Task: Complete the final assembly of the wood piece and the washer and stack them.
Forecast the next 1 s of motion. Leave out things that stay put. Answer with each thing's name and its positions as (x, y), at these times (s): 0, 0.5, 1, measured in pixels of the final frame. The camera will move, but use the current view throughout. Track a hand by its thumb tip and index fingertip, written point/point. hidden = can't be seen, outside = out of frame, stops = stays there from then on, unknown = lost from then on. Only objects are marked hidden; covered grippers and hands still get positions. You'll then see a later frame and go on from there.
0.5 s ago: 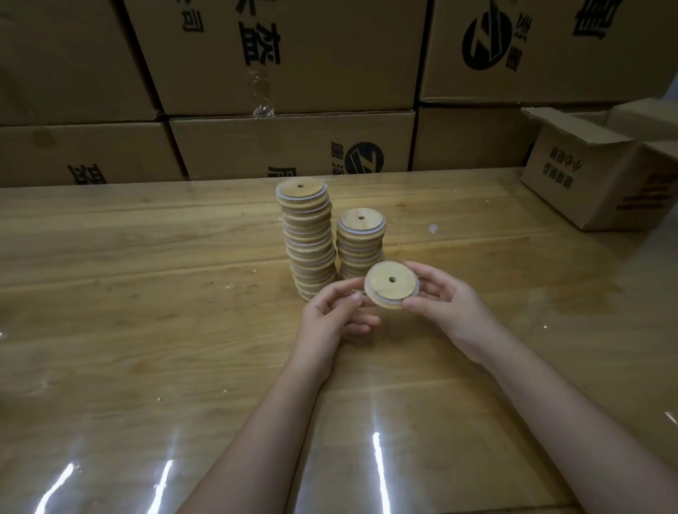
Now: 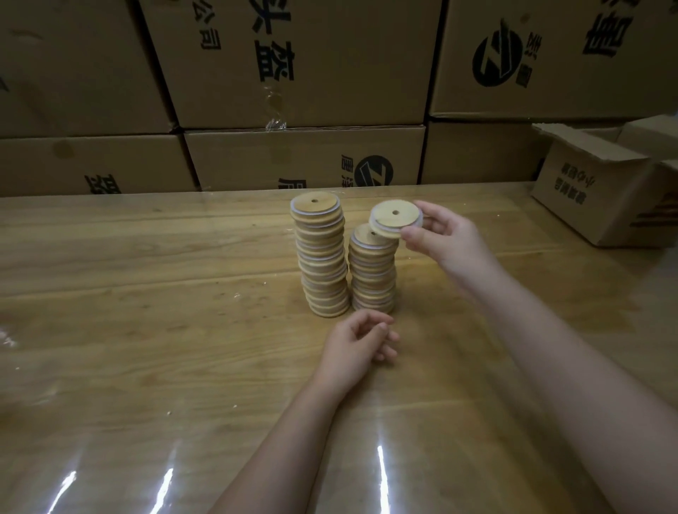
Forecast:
round wooden lid with washer ring: (395, 217) (375, 227) hidden
right hand: (401, 232)/(410, 202) (379, 236)/(387, 214) (299, 217)/(313, 167)

